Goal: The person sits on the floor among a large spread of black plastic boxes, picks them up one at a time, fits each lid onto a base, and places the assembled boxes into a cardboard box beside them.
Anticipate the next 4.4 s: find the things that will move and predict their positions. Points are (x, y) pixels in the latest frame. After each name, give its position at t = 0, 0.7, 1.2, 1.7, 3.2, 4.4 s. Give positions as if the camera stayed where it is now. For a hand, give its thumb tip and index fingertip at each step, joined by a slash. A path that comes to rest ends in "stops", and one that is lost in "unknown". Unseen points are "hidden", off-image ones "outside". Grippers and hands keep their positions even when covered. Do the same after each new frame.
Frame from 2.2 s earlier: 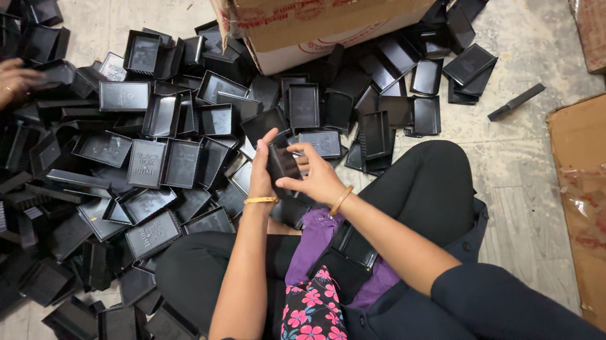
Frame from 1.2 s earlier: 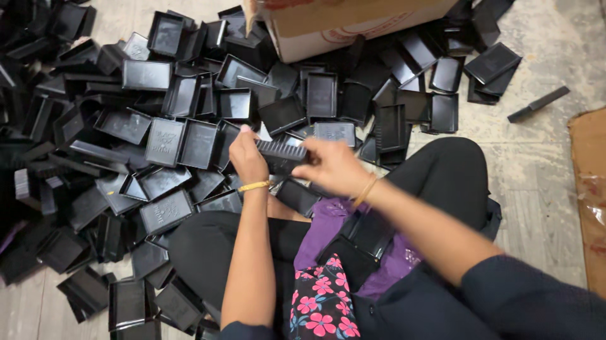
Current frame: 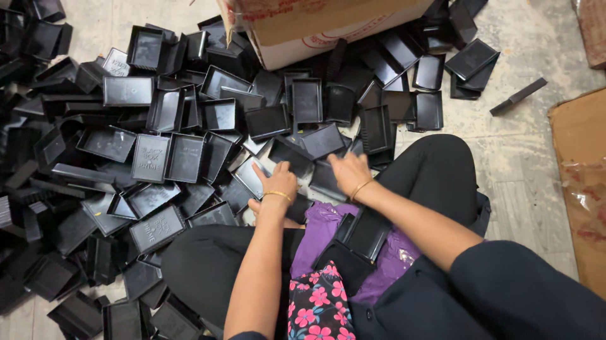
black plastic box base: (289, 155) (289, 158) (266, 162) (288, 165) hidden hidden
black plastic box lid: (321, 142) (325, 144) (298, 157) (294, 164) hidden hidden
black plastic box base: hidden hidden hidden hidden (267, 143) (286, 172)
left hand: (292, 185)/(290, 180) (296, 161)/(283, 147) (234, 139)/(260, 126) (270, 138)/(286, 124) (264, 145)/(252, 130) (252, 132)/(258, 146)
right hand: (340, 170)/(333, 160) (335, 165)/(343, 146) (295, 171)/(305, 134) (288, 179)/(299, 143) (302, 175)/(300, 164) (289, 180)/(294, 166)

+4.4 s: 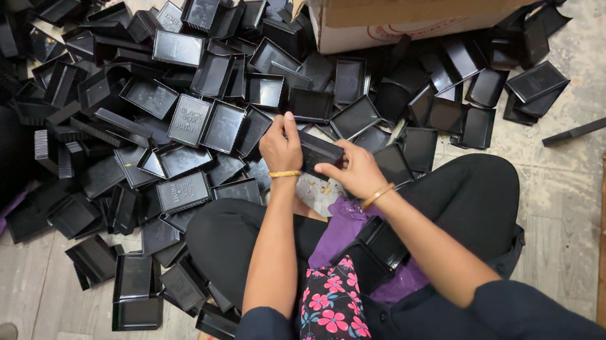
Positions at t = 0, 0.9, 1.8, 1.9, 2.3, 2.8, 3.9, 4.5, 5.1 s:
black plastic box base: hidden (305, 153) (308, 130) (313, 131) (311, 136) (309, 141) hidden hidden hidden
black plastic box lid: hidden (369, 125) (384, 140) (372, 132) (334, 142) (320, 139) hidden hidden hidden
black plastic box base: hidden hidden hidden hidden hidden hidden hidden (302, 129) (286, 125)
black plastic box lid: hidden hidden hidden hidden hidden hidden hidden (407, 91) (332, 130)
left hand: (290, 114)/(292, 130) (295, 145)/(284, 137) (320, 135)/(322, 129) (317, 134)/(315, 132) (309, 134)/(302, 107) (291, 114)/(310, 106) (281, 136)/(270, 134) (296, 125)/(288, 114) (261, 110)/(268, 100)
right hand: (317, 169)/(323, 157) (376, 145)/(366, 108) (373, 158)/(389, 125) (366, 154)/(381, 118) (329, 166)/(340, 125) (318, 164)/(325, 124) (395, 11)/(376, 10) (394, 119)/(411, 98) (339, 138)/(344, 119)

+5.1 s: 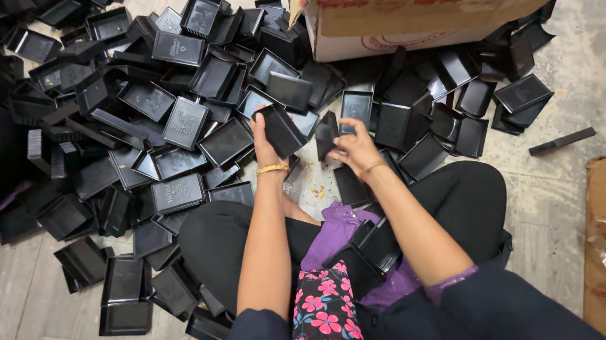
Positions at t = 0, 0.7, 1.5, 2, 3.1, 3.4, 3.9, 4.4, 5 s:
black plastic box base: (281, 130) (297, 144) (298, 156) hidden hidden hidden hidden hidden hidden
black plastic box lid: (327, 136) (316, 132) (302, 146) hidden hidden hidden hidden hidden hidden
black plastic box base: hidden hidden hidden hidden (290, 140) (297, 155) (335, 26) hidden hidden
black plastic box lid: hidden hidden hidden hidden (303, 135) (302, 147) (343, 19) hidden hidden
black plastic box base: hidden hidden hidden hidden hidden hidden (307, 136) (311, 143) (322, 139)
left hand: (257, 114)/(265, 105) (278, 117)/(297, 115) (259, 123)/(278, 130) (285, 140)/(281, 135) (272, 115)/(293, 107) (271, 111)/(292, 124) (258, 103)/(266, 101) (295, 149)/(303, 117) (291, 117)/(305, 108)
right hand: (334, 144)/(339, 125) (317, 155)/(331, 140) (310, 171)/(318, 152) (367, 55)/(367, 34) (303, 155)/(311, 123) (310, 153)/(302, 144) (362, 53)/(367, 54) (313, 166)/(321, 129) (342, 138)/(344, 124)

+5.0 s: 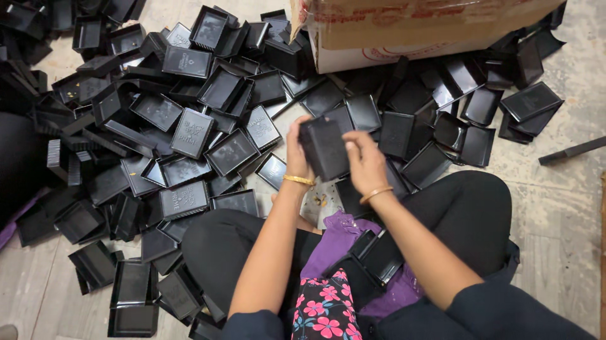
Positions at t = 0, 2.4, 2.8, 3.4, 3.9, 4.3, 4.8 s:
cardboard box: (421, 30) hidden (409, 6) (403, 30) stops
left hand: (295, 126)/(310, 117) (288, 110)/(277, 91) (336, 171)/(340, 158) (300, 79)/(294, 57) (313, 146)/(330, 134) (300, 164)/(316, 147) (311, 142)/(306, 132)

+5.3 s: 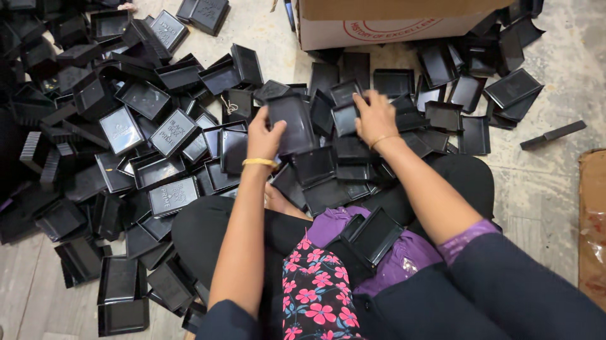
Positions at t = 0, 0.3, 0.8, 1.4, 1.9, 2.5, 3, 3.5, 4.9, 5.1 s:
black plastic box base: (291, 125) (298, 136) (297, 134) (294, 150) hidden hidden hidden hidden hidden hidden
black plastic box lid: (347, 93) (356, 100) (309, 130) (297, 139) hidden hidden hidden hidden hidden hidden
black plastic box base: hidden hidden hidden hidden hidden (290, 128) (300, 138) (293, 141) hidden hidden
black plastic box lid: hidden hidden hidden hidden hidden (331, 106) (312, 115) (302, 139) hidden hidden
black plastic box base: hidden hidden hidden hidden hidden hidden hidden hidden (275, 127) (258, 127)
left hand: (284, 125)/(278, 101) (292, 130)/(286, 108) (275, 113)/(295, 109) (256, 114)/(276, 125) (231, 130)/(216, 116) (290, 127)/(283, 127) (280, 116)/(298, 108) (270, 117)/(288, 110) (259, 109)/(257, 97) (236, 111)/(242, 99)
right hand: (358, 119)/(357, 100) (359, 112)/(366, 99) (302, 151)/(317, 119) (306, 163)/(313, 144) (394, 36)/(386, 29) (347, 116)/(350, 103) (313, 138)/(324, 125) (298, 166)/(308, 136) (308, 142)/(321, 116) (298, 157)/(324, 125)

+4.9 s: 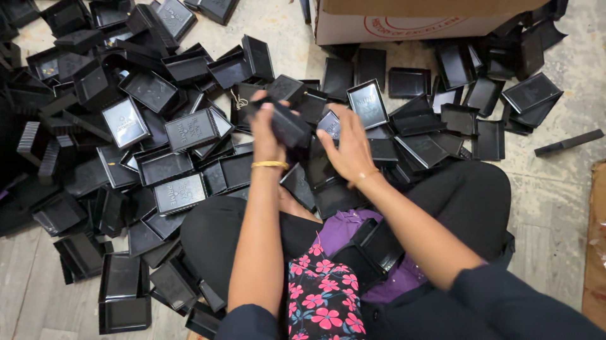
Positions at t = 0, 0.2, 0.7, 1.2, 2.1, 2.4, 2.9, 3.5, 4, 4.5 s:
black plastic box base: (283, 124) (265, 123) (297, 137) (301, 140) (355, 27) hidden hidden hidden hidden hidden
black plastic box lid: (330, 127) (334, 128) (313, 130) (311, 140) (365, 19) hidden hidden hidden hidden hidden
black plastic box base: hidden hidden hidden hidden hidden hidden (340, 81) (264, 129) (283, 133) (285, 153)
black plastic box lid: hidden hidden hidden hidden hidden hidden hidden (300, 130) (294, 126) (289, 143)
left hand: (268, 104)/(265, 92) (243, 106)/(250, 93) (279, 104)/(305, 102) (290, 107)/(314, 104) (245, 104)/(262, 102) (239, 108)/(253, 104) (252, 107)/(265, 104) (232, 109)/(244, 99) (262, 107)/(280, 96) (240, 110)/(267, 125)
right hand: (317, 140)/(331, 113) (304, 154)/(332, 123) (312, 138)/(318, 116) (312, 140)/(313, 123) (377, 56)/(370, 54) (309, 117)/(306, 87) (354, 103)/(351, 90) (315, 137)/(297, 111) (286, 146)/(303, 122) (294, 172)/(306, 152)

